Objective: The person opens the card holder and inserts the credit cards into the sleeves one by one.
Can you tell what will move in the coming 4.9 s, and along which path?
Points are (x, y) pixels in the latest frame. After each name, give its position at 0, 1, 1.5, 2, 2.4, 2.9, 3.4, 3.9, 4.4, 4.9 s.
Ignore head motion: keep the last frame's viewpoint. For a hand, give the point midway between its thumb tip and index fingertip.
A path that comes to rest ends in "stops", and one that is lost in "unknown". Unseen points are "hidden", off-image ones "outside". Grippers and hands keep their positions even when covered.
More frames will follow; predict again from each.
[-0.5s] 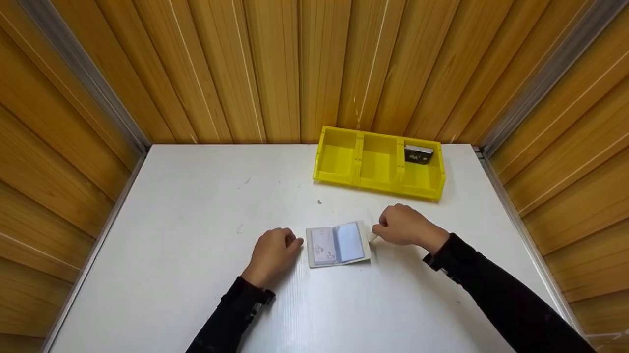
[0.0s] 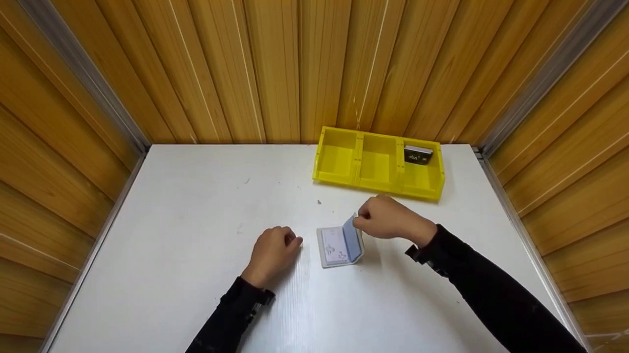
beige card holder with snap strap: (341, 244) (334, 234) (330, 250) (333, 243) (333, 243) (331, 245) (334, 244) (348, 230) (361, 200) (325, 227)
right hand: (370, 227) (310, 252) (321, 244) (345, 230) (347, 237) (346, 245) (348, 238) (358, 221) (367, 207) (336, 238)

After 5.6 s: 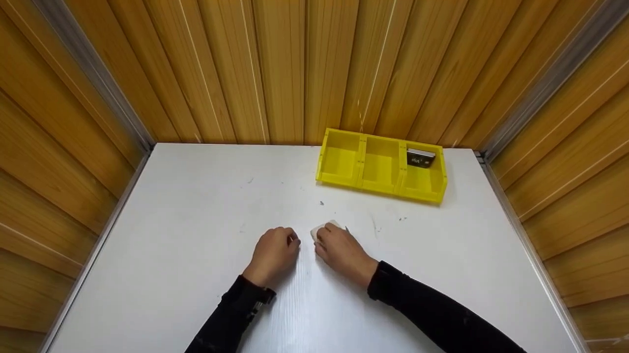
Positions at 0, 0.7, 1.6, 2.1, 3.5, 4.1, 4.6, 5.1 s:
left hand: (301, 245) (312, 248) (323, 247) (325, 245) (325, 253) stops
right hand: (323, 246) (358, 248) (355, 255) (352, 257) (353, 242) (345, 246) stops

